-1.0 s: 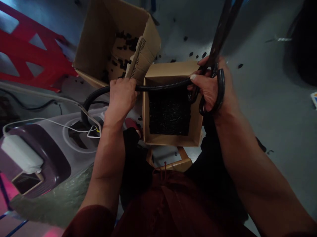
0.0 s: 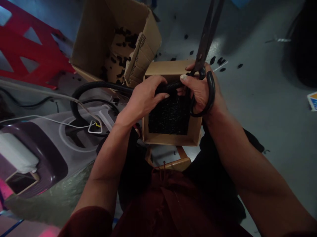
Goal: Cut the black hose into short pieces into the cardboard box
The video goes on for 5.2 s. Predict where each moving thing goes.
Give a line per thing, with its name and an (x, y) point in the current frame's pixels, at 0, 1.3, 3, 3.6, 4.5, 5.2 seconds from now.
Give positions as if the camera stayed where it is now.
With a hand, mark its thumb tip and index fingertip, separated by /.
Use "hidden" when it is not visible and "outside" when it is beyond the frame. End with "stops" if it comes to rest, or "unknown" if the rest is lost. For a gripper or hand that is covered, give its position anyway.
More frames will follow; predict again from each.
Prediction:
large black scissors: (200, 63) (163, 94) (160, 110) (162, 110) stops
black corrugated hose: (102, 84) (83, 89) hidden (87, 90) (90, 95) (90, 98)
left hand: (164, 95)/(167, 85) (144, 79)/(148, 76) unknown
right hand: (180, 76)/(189, 71) (152, 108)/(159, 100) (154, 115)/(158, 118) (153, 115)/(156, 115) (152, 113)/(158, 110) (155, 115)/(159, 115)

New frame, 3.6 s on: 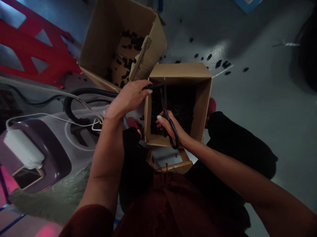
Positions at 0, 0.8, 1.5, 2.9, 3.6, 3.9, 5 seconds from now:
black corrugated hose: (94, 91) (97, 95) (97, 98) (102, 89) stops
left hand: (150, 91)/(154, 87) (156, 96)/(159, 96) (154, 97)/(153, 101) (152, 90)/(155, 86) (155, 89)/(157, 91) (155, 90)/(159, 90) (154, 90)/(160, 89)

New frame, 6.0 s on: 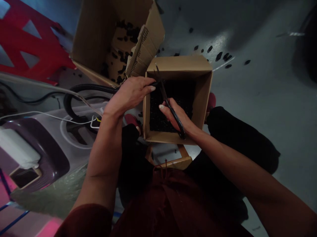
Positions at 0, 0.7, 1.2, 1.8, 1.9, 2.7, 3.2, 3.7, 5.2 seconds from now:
large black scissors: (166, 101) (166, 106) (167, 107) (181, 88) (181, 86) (193, 82) (191, 84) (170, 100) (170, 98)
black corrugated hose: (94, 87) (94, 91) (95, 86) (102, 86) (103, 86) (104, 90) (97, 86) (95, 87) (94, 89)
right hand: (159, 106)/(163, 108) (161, 114)/(163, 115) (161, 112)/(164, 115) (166, 99)/(173, 94) (165, 98)/(174, 93) (177, 93)/(183, 87) (177, 91)/(181, 90) (160, 109)/(165, 105) (162, 104)/(166, 106)

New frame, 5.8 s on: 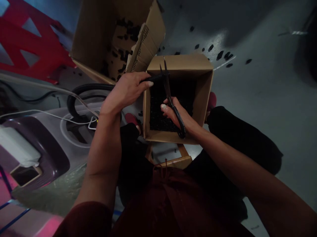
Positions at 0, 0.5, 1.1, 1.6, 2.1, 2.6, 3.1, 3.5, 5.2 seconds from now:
large black scissors: (170, 99) (169, 98) (166, 106) (166, 108) (165, 110) (165, 111) (168, 108) stops
black corrugated hose: (95, 86) (95, 87) (94, 91) (93, 91) (93, 90) (93, 91) (94, 87) (98, 88) (96, 93)
left hand: (151, 83)/(153, 86) (150, 83)/(153, 86) (150, 92)/(148, 95) (149, 93)/(145, 96) (149, 93)/(145, 96) (148, 93)/(144, 97) (149, 88)/(148, 89) (152, 90)/(153, 89) (149, 95)/(148, 97)
right hand: (160, 106)/(164, 104) (160, 106)/(164, 104) (160, 111)/(162, 114) (160, 115)/(161, 116) (162, 118)/(162, 118) (162, 120)/(162, 118) (162, 117)/(163, 113) (159, 118)/(160, 115) (161, 113)/(163, 116)

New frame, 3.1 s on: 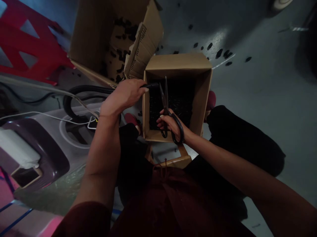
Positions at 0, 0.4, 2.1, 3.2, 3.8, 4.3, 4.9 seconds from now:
black corrugated hose: (92, 88) (95, 90) (93, 95) (96, 92) (98, 93) stops
left hand: (146, 89)/(146, 89) (149, 91)/(151, 89) (147, 95)/(147, 98) (147, 89)/(150, 85) (152, 93)/(153, 93) (154, 95)/(154, 98) (152, 93)/(152, 97)

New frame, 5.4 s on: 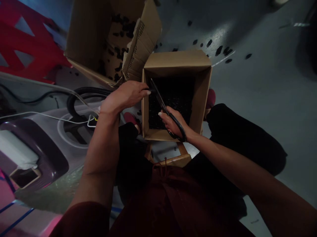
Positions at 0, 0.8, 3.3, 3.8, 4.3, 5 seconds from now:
large black scissors: (164, 107) (166, 107) (165, 106) (164, 106) (168, 106) (180, 160)
black corrugated hose: (93, 91) (95, 89) (96, 91) (92, 93) (86, 99) (76, 153)
left hand: (147, 92)/(146, 93) (144, 87)/(148, 80) (149, 93)/(151, 91) (148, 95)/(147, 94) (142, 94)/(141, 90) (148, 142)/(149, 133)
right hand: (158, 114)/(161, 116) (161, 110)/(161, 115) (160, 112)/(161, 113) (160, 111)/(161, 115) (162, 111)/(164, 114) (174, 171)/(178, 166)

